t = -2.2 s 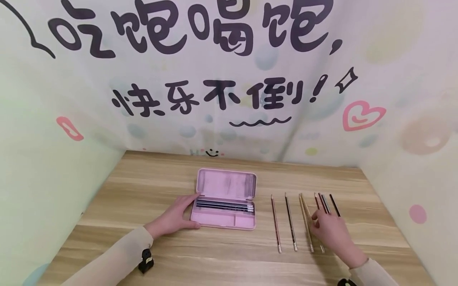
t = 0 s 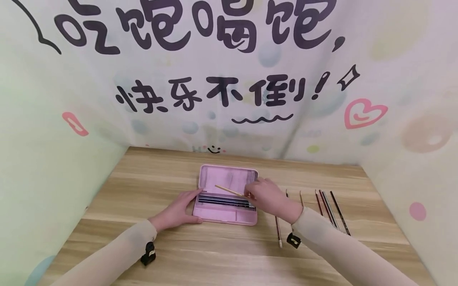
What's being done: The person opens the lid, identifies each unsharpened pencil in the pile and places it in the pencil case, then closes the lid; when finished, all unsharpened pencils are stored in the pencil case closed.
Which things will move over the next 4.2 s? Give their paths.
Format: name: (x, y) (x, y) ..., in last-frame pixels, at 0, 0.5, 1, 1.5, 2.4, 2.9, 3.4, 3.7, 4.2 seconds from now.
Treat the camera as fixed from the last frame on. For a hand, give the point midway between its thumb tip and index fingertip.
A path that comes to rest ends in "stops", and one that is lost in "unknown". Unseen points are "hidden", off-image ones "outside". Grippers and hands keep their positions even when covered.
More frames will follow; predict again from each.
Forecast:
yellow unsharpened pencil: (243, 196) (227, 202) stops
right hand: (247, 198) (234, 204) (231, 205) (231, 205) (245, 200) (265, 198) (289, 204) (305, 207) (324, 215)

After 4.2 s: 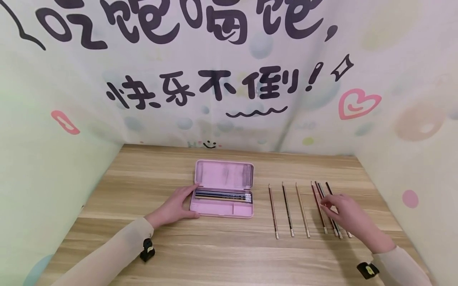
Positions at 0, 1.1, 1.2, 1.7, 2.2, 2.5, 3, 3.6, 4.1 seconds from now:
right hand: (319, 207) (326, 213) (325, 211) (323, 207) (321, 207) (320, 207) (321, 210) (323, 207) (321, 205)

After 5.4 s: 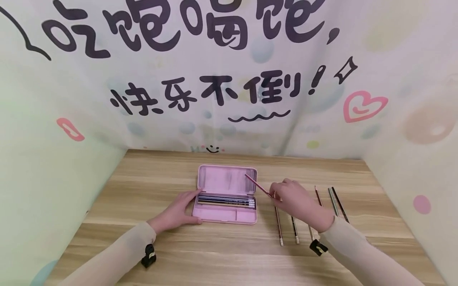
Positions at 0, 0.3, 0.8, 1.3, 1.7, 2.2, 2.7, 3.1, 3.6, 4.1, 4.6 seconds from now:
red unsharpened pencil: (271, 196) (257, 193) (236, 198) (226, 203) stops
right hand: (272, 198) (258, 197) (241, 199) (230, 205) (228, 205) (229, 204) (239, 201) (258, 198) (294, 202) (322, 207) (335, 211)

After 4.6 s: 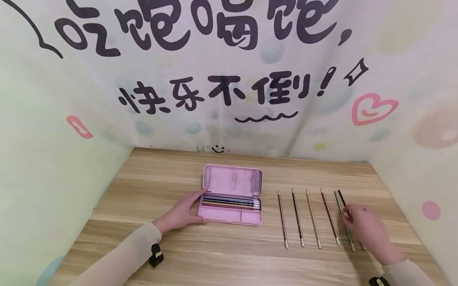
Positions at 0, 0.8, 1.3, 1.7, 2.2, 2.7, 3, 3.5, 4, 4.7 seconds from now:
teal unsharpened pencil: (345, 221) (344, 220) (338, 213) (324, 205) (302, 196) (280, 192) (268, 191) (254, 192) (237, 199) (231, 200)
right hand: (342, 215) (342, 220) (336, 213) (322, 205) (300, 197) (281, 194) (270, 192) (256, 193) (241, 201) (235, 201)

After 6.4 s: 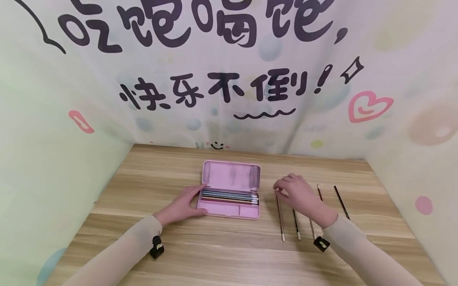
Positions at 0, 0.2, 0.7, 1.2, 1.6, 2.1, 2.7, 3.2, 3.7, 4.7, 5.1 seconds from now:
black unsharpened pencil: (347, 214) (347, 214) (347, 214) (347, 214) (346, 212) (346, 214) (335, 210) (309, 199) (272, 191) (231, 194) (230, 194)
right hand: (275, 192) (288, 193) (322, 201) (341, 205) (346, 212) (348, 218) (335, 213) (310, 203) (276, 195) (237, 199) (235, 200)

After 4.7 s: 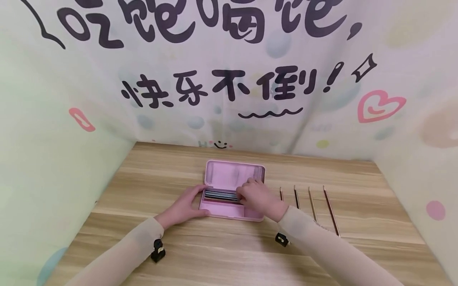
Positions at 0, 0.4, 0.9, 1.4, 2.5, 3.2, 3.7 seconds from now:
pink pencil case: (233, 193) (233, 193) (233, 195) (233, 195) (233, 200) stops
right hand: (241, 201) (239, 201) (239, 193) (260, 168) (257, 187) (255, 211) (257, 211)

